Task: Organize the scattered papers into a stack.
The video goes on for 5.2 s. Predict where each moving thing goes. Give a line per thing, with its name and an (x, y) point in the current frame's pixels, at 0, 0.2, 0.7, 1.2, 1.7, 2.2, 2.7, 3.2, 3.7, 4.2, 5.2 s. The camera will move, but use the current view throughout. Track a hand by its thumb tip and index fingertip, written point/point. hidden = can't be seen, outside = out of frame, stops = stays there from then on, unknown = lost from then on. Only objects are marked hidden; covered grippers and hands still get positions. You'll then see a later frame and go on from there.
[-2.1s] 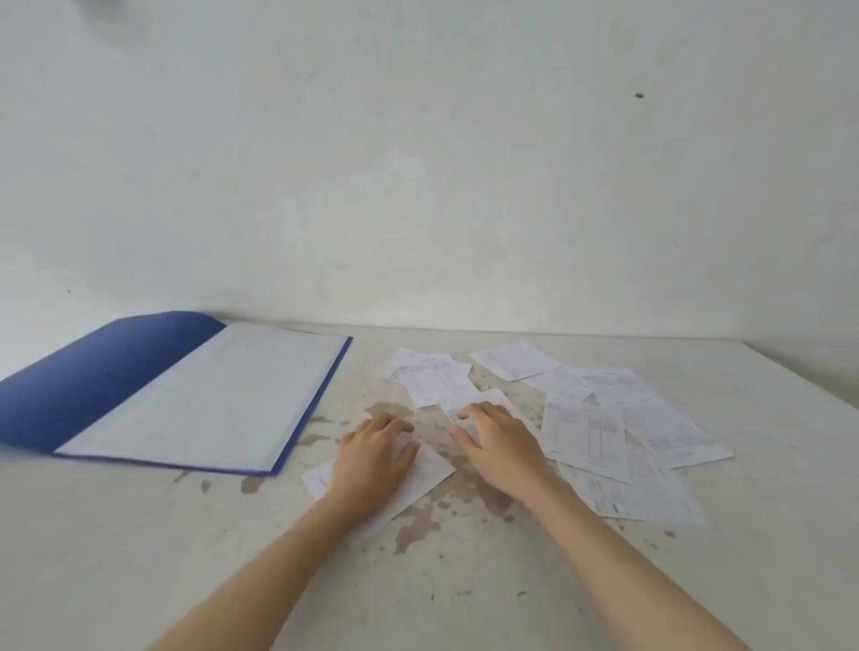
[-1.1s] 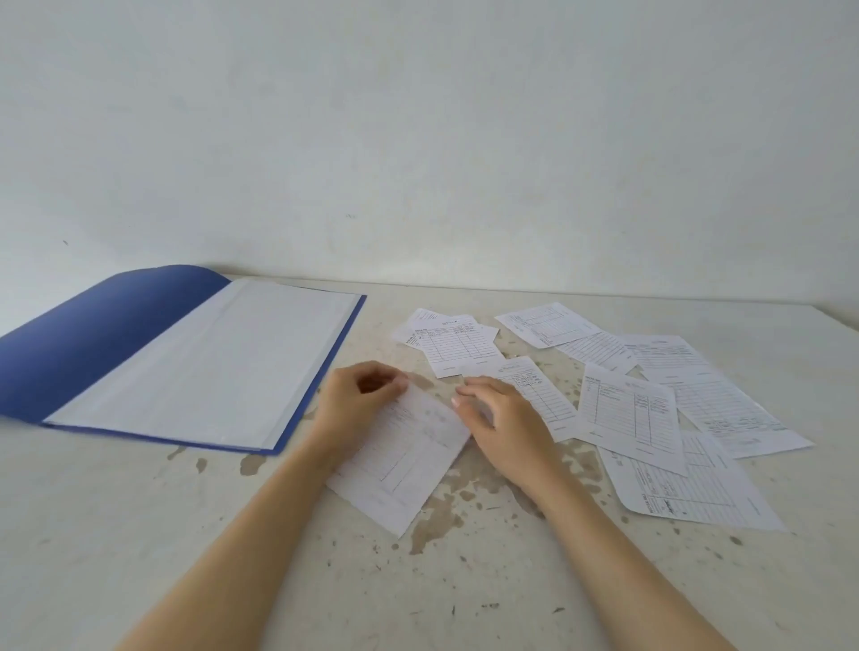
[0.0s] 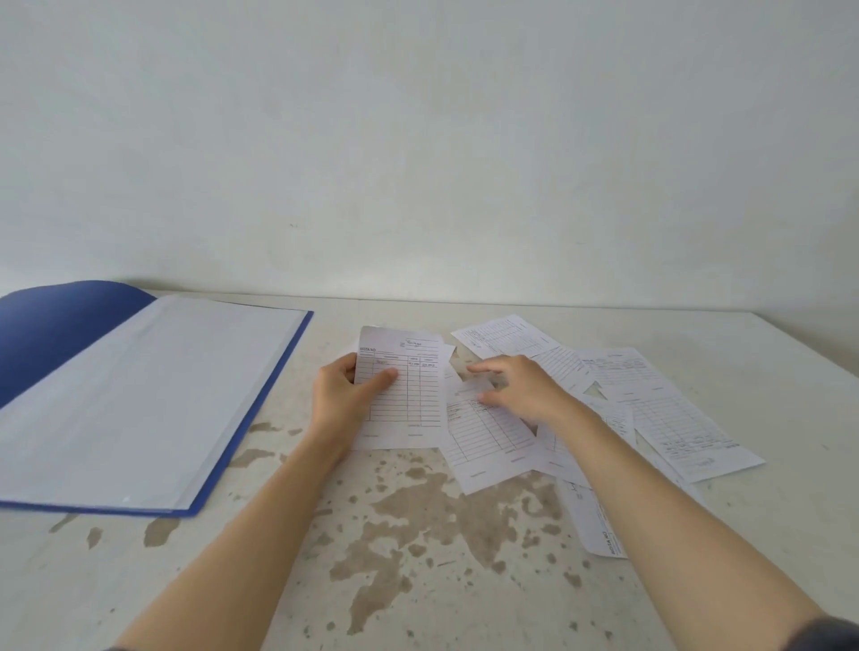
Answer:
white receipt slip: (400, 388) (401, 389) (398, 389) (394, 399) (394, 396) (409, 404) (534, 426) (523, 429) (522, 419) (494, 413) (531, 410)
white receipt slip: (486, 435) (488, 435) (484, 408) (474, 405) (452, 395) (465, 405) (603, 430) (604, 431) (609, 412) (570, 389) hidden
white receipt slip: (597, 436) (597, 436) (597, 436) (597, 436) (597, 436) (597, 436) (597, 436) (617, 454) (634, 444) (591, 411) hidden
left hand: (396, 369)/(391, 361) (395, 369)/(389, 362) (390, 366)/(383, 359) (383, 373)/(381, 370) (384, 369)/(373, 372) (400, 382)/(392, 376) (524, 404)/(516, 394) (517, 405)/(507, 392) (519, 398)/(508, 388) (488, 389)/(472, 370) (518, 389)/(509, 372)
right hand: (476, 399)/(467, 367) (481, 400)/(461, 374) (491, 361)/(490, 360) (483, 341)/(473, 340) (428, 325)/(443, 306) (431, 365)/(455, 334) (622, 418)/(627, 405) (584, 427)/(595, 388) (623, 378)/(620, 367) (564, 322)/(545, 312) (553, 369)/(559, 318)

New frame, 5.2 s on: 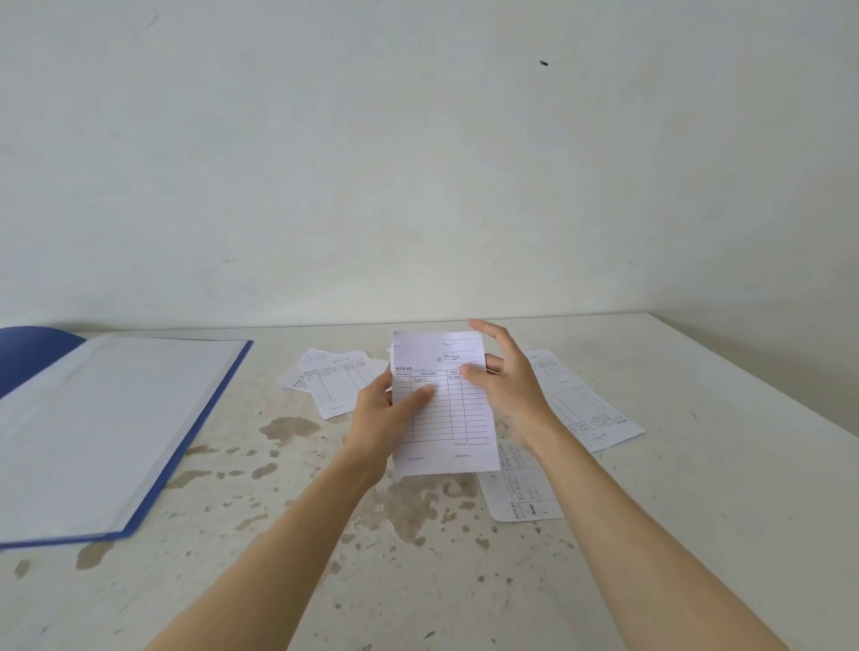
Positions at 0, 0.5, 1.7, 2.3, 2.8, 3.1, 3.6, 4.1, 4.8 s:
white receipt slip: (444, 404) (455, 412) (435, 417) (385, 388) hidden hidden hidden hidden hidden
white receipt slip: (523, 486) (523, 486) (552, 485) (471, 369) (413, 375) (435, 380) (622, 362) (710, 380) (716, 382)
left hand: (433, 387)/(426, 375) (443, 395)/(434, 385) (425, 402)/(419, 392) (357, 370)/(369, 359) (398, 370)/(395, 358) (418, 371)/(418, 357) (530, 364)/(533, 370) (616, 417)/(627, 400) (617, 421)/(621, 404)
right hand: (462, 368)/(463, 324) (532, 453)/(529, 421) (529, 441)/(528, 436) (513, 362)/(509, 357) (452, 373)/(453, 369) (449, 383)/(460, 366) (636, 370)/(632, 362) (723, 388)/(719, 382) (734, 391)/(728, 387)

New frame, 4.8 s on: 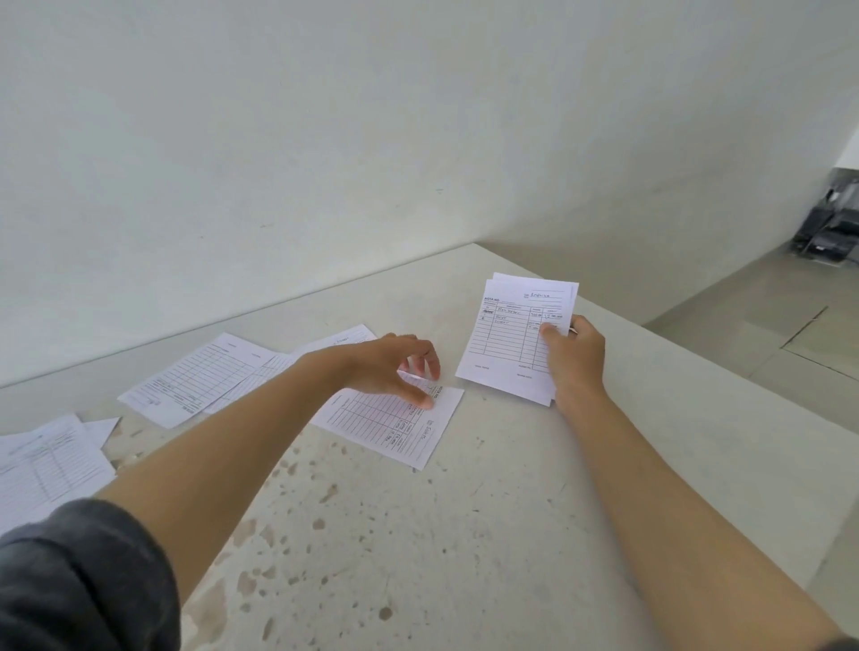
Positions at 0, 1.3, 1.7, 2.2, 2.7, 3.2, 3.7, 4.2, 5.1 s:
white receipt slip: (518, 340) (370, 368) (348, 366) (439, 327) (441, 313) (406, 325) hidden hidden hidden
white receipt slip: (387, 416) (253, 404) (274, 371) (382, 319) (386, 306) hidden hidden hidden hidden
white receipt slip: (342, 342) (342, 342) (342, 342) (342, 342) (337, 349) (335, 329) (306, 357) (295, 365) (299, 353)
left hand: (435, 404)/(439, 379) (232, 368)/(259, 373) (267, 318)/(298, 344) (328, 352)/(309, 331) (320, 352)/(306, 325) (315, 287)/(300, 293) (285, 306)/(237, 298) (269, 323)/(210, 294) (186, 394)/(162, 367)
right hand: (551, 326)/(545, 321) (388, 342)/(380, 343) (370, 343)/(376, 334) (461, 314)/(453, 313) (464, 301)/(458, 299) (402, 305)/(387, 315) (333, 311)/(337, 314) (329, 336)/(340, 315) (324, 334)/(327, 323)

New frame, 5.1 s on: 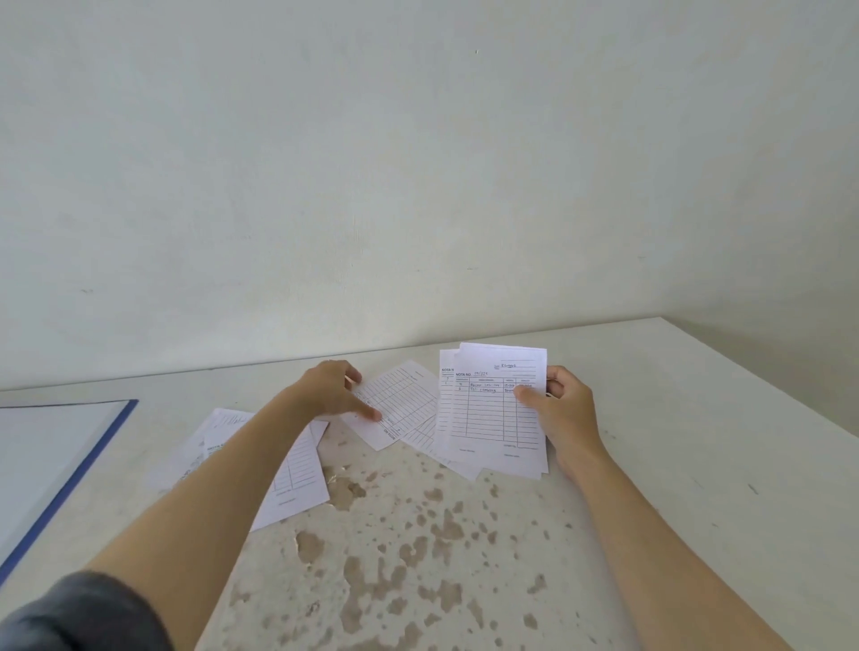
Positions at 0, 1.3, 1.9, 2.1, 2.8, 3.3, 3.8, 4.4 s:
white receipt slip: (499, 408) (477, 391) (440, 495) hidden hidden hidden hidden hidden
white receipt slip: (387, 403) (256, 449) (347, 512) (389, 507) (413, 489) (480, 476) (553, 421) (581, 417)
white receipt slip: (432, 436) (432, 436) (432, 436) (432, 436) (432, 436) (432, 436) (432, 436) (471, 432)
left hand: (381, 417)/(360, 382) (284, 383)/(245, 400) (374, 449)/(349, 418) (403, 435)/(374, 415) (377, 472)/(349, 429) (436, 436)/(437, 411) (431, 423)/(387, 396) (483, 430)/(449, 365)
right hand: (519, 392)/(524, 381) (500, 365)/(504, 348) (419, 438)/(409, 446) (439, 429)/(431, 456) (447, 453)/(446, 430) (511, 441)/(501, 415) (591, 414)/(588, 401) (618, 415)/(617, 401)

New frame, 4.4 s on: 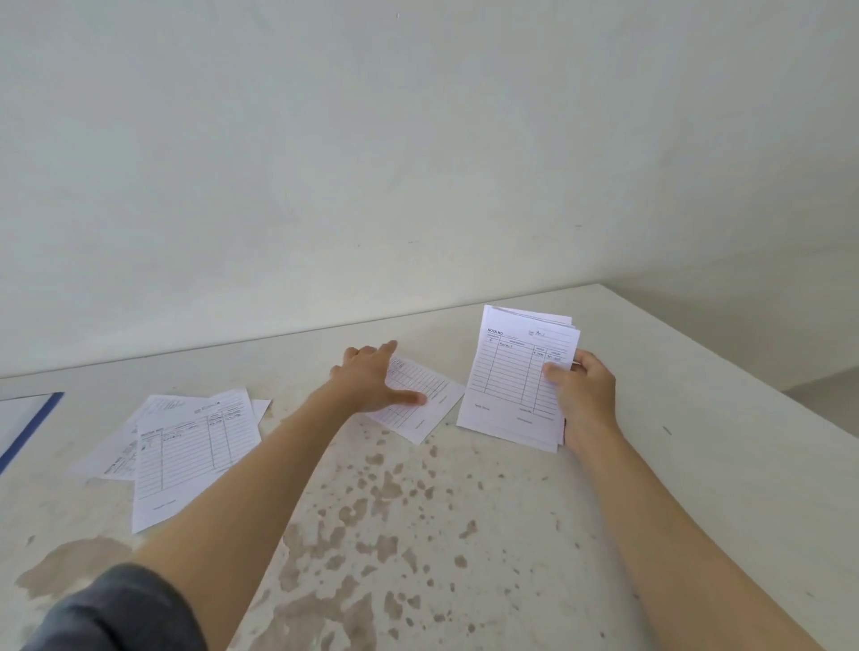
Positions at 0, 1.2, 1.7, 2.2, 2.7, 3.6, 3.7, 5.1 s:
white receipt slip: (518, 377) (427, 388) (388, 410) (382, 413) (407, 402) (385, 402) (375, 404) (9, 478)
white receipt slip: (411, 397) (325, 402) (280, 429) (277, 433) (307, 389) (272, 385) (269, 391) hidden
left hand: (425, 396)/(393, 337) (342, 381)/(350, 367) (324, 403)/(346, 379) (315, 405)/(342, 400) (275, 403)/(255, 385) (265, 352)/(278, 345) (274, 361)/(289, 354) outside
right hand: (550, 373)/(549, 360) (451, 369)/(443, 359) (413, 384)/(408, 376) (409, 389)/(400, 379) (437, 383)/(433, 378) (411, 375)/(407, 365) (401, 378)/(399, 371) (174, 435)/(247, 402)

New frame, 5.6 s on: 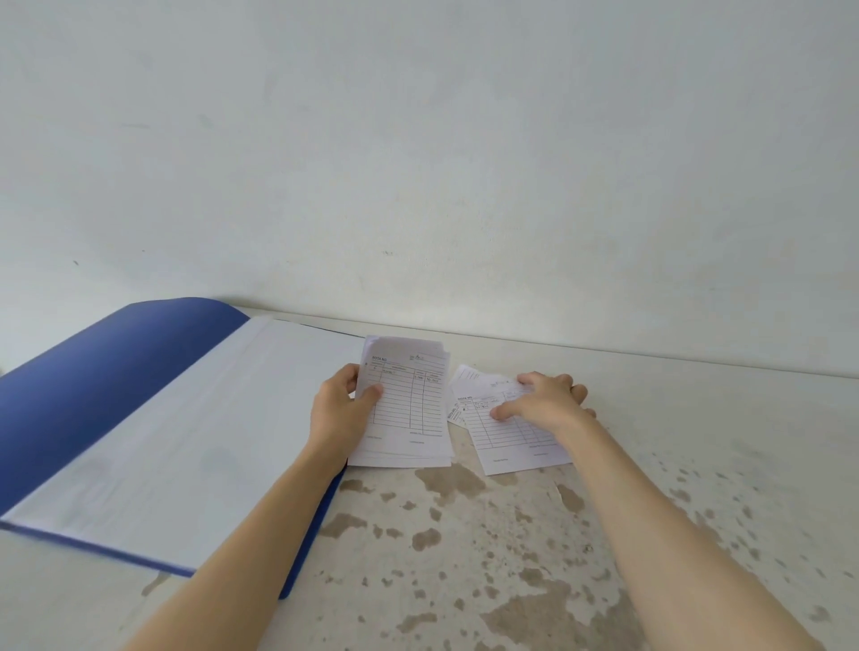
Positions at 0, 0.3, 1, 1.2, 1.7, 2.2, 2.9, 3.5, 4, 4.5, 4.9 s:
white receipt slip: (401, 403) (401, 402) (424, 401) (426, 431) hidden hidden hidden hidden hidden hidden hidden
white receipt slip: (513, 427) (506, 423) (539, 392) (495, 415) (419, 423) (386, 403) (385, 403) (388, 403) (387, 402) (391, 399) (486, 442)
white receipt slip: (464, 387) (464, 387) (464, 387) (464, 387) (464, 387) (464, 387) (464, 387) (487, 413) (484, 408) (541, 412) (592, 444)
left hand: (374, 382)/(377, 377) (373, 379)/(377, 376) (382, 373)/(394, 377) (410, 395)/(433, 402) (395, 393)/(387, 385) (362, 377)/(355, 371) (363, 376)/(356, 370) (362, 377)/(358, 370) (361, 378)/(356, 370) (367, 367)/(366, 360) (443, 386)/(462, 383)
right hand: (489, 410)/(515, 375) (484, 405)/(498, 372) (554, 373)/(559, 367) (521, 383)/(523, 386) (485, 385)/(501, 383) (470, 408)/(500, 374) (463, 409)/(498, 365) (453, 385)/(479, 358) (440, 385)/(460, 359) (560, 363)/(561, 363) (610, 378)/(615, 379)

